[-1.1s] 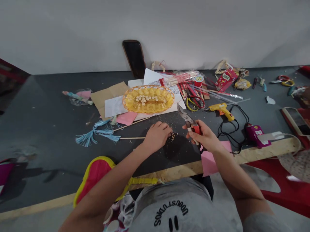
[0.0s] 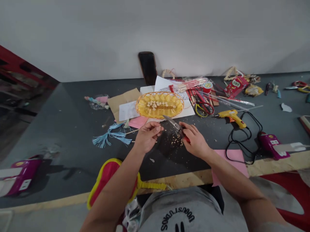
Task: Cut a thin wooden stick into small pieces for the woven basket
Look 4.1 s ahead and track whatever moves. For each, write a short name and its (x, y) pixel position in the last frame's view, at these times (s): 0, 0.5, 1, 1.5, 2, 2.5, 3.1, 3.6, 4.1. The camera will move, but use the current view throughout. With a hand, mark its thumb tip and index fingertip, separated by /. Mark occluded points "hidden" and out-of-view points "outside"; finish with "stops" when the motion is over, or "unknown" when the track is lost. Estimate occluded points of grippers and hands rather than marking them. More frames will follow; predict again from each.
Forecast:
red-handled pruning shears: (178, 129) (175, 134) (175, 135) (178, 130) (196, 117) (196, 118) stops
left hand: (162, 128)/(159, 126) (159, 128)/(157, 128) (158, 128)/(155, 129) (160, 129)/(157, 128) (170, 136)/(171, 136) (174, 142)/(177, 141) (175, 140)/(181, 139) (171, 135)/(176, 134) (174, 137)/(176, 136)
right hand: (185, 137)/(180, 136) (184, 141)/(178, 140) (184, 140)/(177, 139) (185, 138)/(180, 136) (193, 128)/(192, 123) stops

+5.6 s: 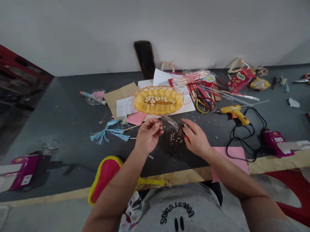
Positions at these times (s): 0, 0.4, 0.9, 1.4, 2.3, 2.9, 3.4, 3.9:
red-handled pruning shears: (178, 126) (178, 125) (173, 130) (173, 129) (199, 112) (196, 113) (201, 111) (180, 125)
thin wooden stick: (134, 138) (134, 138) (134, 138) (134, 138) (134, 138) (134, 138) (147, 144) (159, 128)
left hand: (161, 125)/(156, 122) (162, 125)/(157, 122) (161, 126)/(155, 122) (160, 125)/(152, 124) (165, 130)/(168, 129) (166, 130)/(168, 130) (151, 140)/(152, 141) (163, 123)/(165, 121)
right hand: (187, 135)/(180, 131) (187, 134)/(181, 131) (183, 135)/(178, 133) (182, 135)/(178, 133) (194, 123)/(195, 120) (191, 124)/(193, 121) (196, 126)/(196, 118) (188, 136)/(182, 132)

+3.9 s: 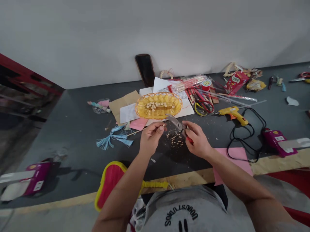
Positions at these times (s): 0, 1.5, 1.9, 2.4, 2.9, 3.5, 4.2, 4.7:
red-handled pruning shears: (180, 128) (175, 132) (174, 133) (175, 134) stops
left hand: (164, 127)/(165, 125) (158, 127)/(160, 127) (160, 128)/(161, 128) (161, 128)/(162, 130) (163, 129)/(164, 131) (162, 129)/(164, 135) (163, 129)/(163, 132) (163, 130)/(164, 134)
right hand: (188, 138)/(182, 134) (186, 140)/(181, 136) (185, 139)/(180, 137) (186, 141)/(181, 139) (184, 141)/(177, 129) (185, 141)/(176, 129) (186, 140)/(177, 128) (186, 142)/(177, 131)

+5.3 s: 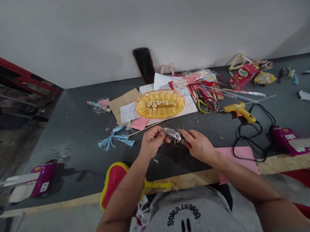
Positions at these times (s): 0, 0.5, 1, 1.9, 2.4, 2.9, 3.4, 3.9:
red-handled pruning shears: (178, 136) (189, 122) (209, 110) (196, 113) (197, 118) (194, 118) (204, 110) (180, 127)
thin wooden stick: (159, 132) (161, 131) (166, 132) (165, 131) (159, 129) (160, 129) (158, 130) (157, 129)
left hand: (167, 132)/(164, 136) (168, 129)/(168, 131) (171, 130)/(170, 131) (170, 130)/(171, 130) (164, 129)/(166, 125) (165, 130)/(166, 125) (163, 130)/(164, 127) (161, 129)/(163, 128)
right hand: (189, 142)/(179, 131) (193, 131)/(188, 120) (209, 117)/(209, 110) (190, 126)/(190, 120) (195, 125)/(194, 115) (194, 123)/(200, 126) (200, 127)/(201, 118) (191, 138)/(182, 133)

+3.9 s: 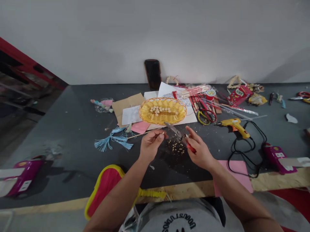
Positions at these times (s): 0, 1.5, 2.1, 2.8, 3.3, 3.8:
red-handled pruning shears: (180, 135) (175, 139) (177, 140) (177, 142) (182, 135) (183, 135)
thin wooden stick: (159, 135) (156, 134) (159, 136) (160, 138) (164, 138) (165, 139)
left hand: (164, 135)/(165, 134) (164, 133)/(163, 137) (166, 135)/(168, 138) (168, 136)/(165, 141) (170, 136)/(170, 139) (170, 138)/(171, 140)
right hand: (190, 147)/(182, 141) (188, 147)/(180, 142) (188, 147)/(181, 137) (189, 148)/(180, 137) (193, 143)/(186, 133) (192, 142)/(186, 132)

